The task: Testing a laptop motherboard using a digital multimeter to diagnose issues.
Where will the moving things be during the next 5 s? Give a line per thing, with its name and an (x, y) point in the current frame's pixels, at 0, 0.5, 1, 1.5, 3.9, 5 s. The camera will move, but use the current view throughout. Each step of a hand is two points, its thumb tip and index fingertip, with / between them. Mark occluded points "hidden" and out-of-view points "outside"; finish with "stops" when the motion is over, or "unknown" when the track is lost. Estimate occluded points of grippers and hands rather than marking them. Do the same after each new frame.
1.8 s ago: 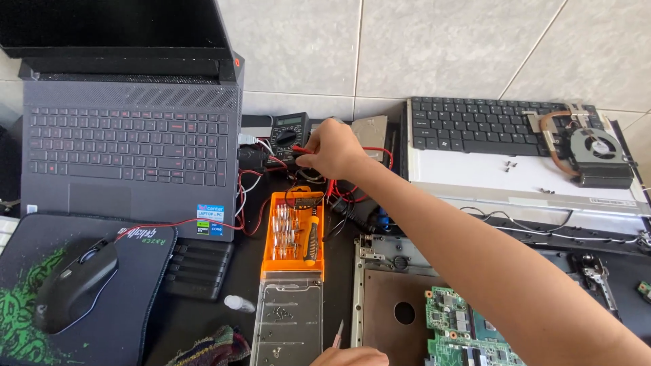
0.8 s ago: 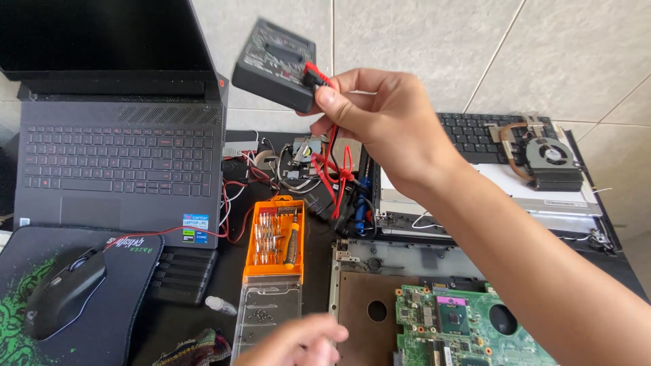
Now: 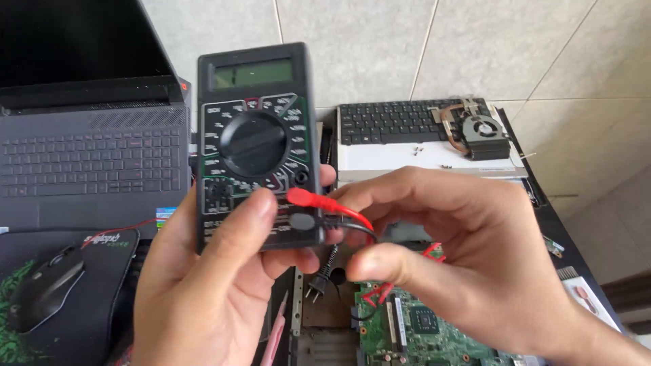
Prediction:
black digital multimeter: (256, 145) (233, 196) (216, 227) (207, 223) (162, 267) (302, 253)
red test probe with lead: (407, 272) (396, 248) (396, 248) (396, 248) (396, 248) (426, 267)
black test probe with lead: (364, 305) (344, 302) (344, 302) (344, 302) (330, 206) (451, 253)
black power plug with cord: (317, 284) (318, 269) (285, 270) (285, 164) (280, 177) (280, 177)
left hand: (261, 198)/(284, 161) (236, 244)/(262, 217) (215, 258)/(230, 233) (213, 255)/(233, 238) (167, 298)/(223, 280) (301, 267)/(299, 257)
right hand: (357, 260)/(340, 213) (333, 250)/(307, 223) (316, 218)/(305, 211) (292, 161)/(288, 162) (323, 209)/(340, 222) (431, 272)/(435, 271)

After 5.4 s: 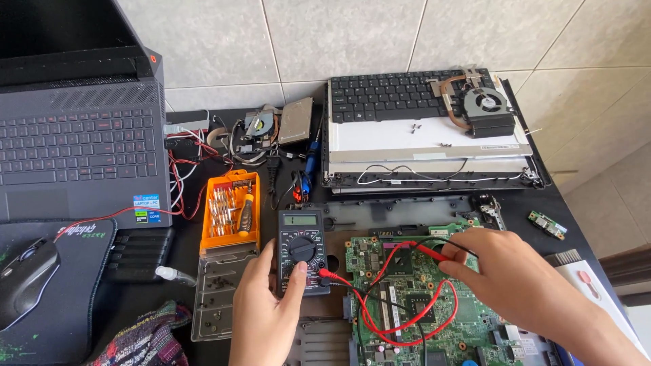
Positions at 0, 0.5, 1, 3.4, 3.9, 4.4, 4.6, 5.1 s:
red test probe with lead: (435, 255) (447, 277) (415, 251) hidden outside outside outside outside
black test probe with lead: (460, 247) (488, 276) (460, 248) hidden hidden hidden outside outside
left hand: (301, 263)/(291, 243) (305, 273)/(275, 242) (315, 292)/(306, 261) outside/(365, 362) unknown
right hand: (444, 263)/(452, 275) (458, 285)/(440, 268) (434, 252)/(405, 251) unknown

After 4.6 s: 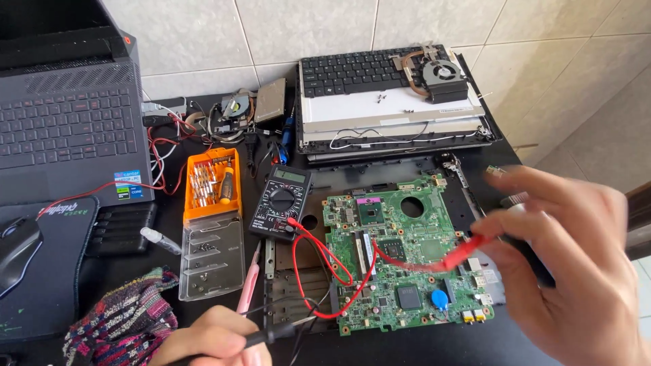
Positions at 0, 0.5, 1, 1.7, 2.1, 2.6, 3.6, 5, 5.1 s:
red test probe with lead: (466, 250) (371, 344) (416, 280) (437, 281) (406, 261) (414, 263) (428, 266) stops
black test probe with lead: (259, 338) (325, 287) (344, 271) (337, 277) (319, 286) (341, 264) (353, 281) (358, 286) (359, 285)
left hand: (222, 359)/(247, 351) (346, 266)/(350, 245) (361, 262)/(355, 273) (361, 277)/(366, 257) (339, 273)/(352, 268) (357, 250)/(374, 250) (366, 269)/(369, 270) (367, 271)/(373, 265) (368, 270)/(372, 265)
right hand: (493, 231)/(481, 231) (430, 352)/(450, 356) (412, 290)/(419, 300) (468, 278)/(461, 258) (405, 295)/(390, 256) (498, 262)/(490, 250) (405, 256)/(396, 265) (401, 256)/(395, 267) (399, 257)/(396, 267)

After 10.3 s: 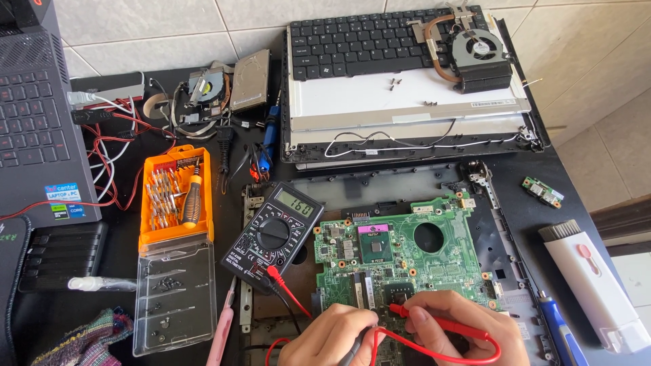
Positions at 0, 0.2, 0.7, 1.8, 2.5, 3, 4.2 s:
red test probe with lead: (445, 324) (447, 319) (446, 314) (447, 316) (445, 317) (445, 318) (441, 298)
black test probe with lead: (354, 349) (352, 346) (354, 342) (355, 344) (356, 343) (356, 344) (354, 317)
left hand: (367, 326)/(376, 324) (372, 319)/(375, 321) (373, 317)/(374, 319) (370, 320)/(376, 322) (372, 321)/(377, 321) (372, 324)/(377, 322) (377, 296)/(375, 291)
right hand: (412, 308)/(405, 315) (415, 306)/(407, 309) (416, 302)/(409, 307) (416, 303)/(410, 309) (414, 302)/(408, 307) (413, 306)/(405, 309) (412, 290)/(408, 288)

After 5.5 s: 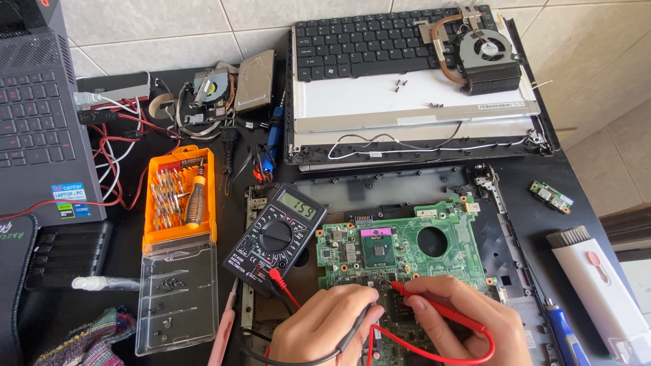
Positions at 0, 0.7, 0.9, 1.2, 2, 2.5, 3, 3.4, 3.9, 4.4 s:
red test probe with lead: (442, 310) (443, 307) (448, 304) (449, 303) (449, 303) stops
right hand: (412, 299)/(404, 297) (414, 297)/(406, 293) (421, 296)/(412, 290) (421, 294)/(411, 288) (422, 293)/(411, 287) stops

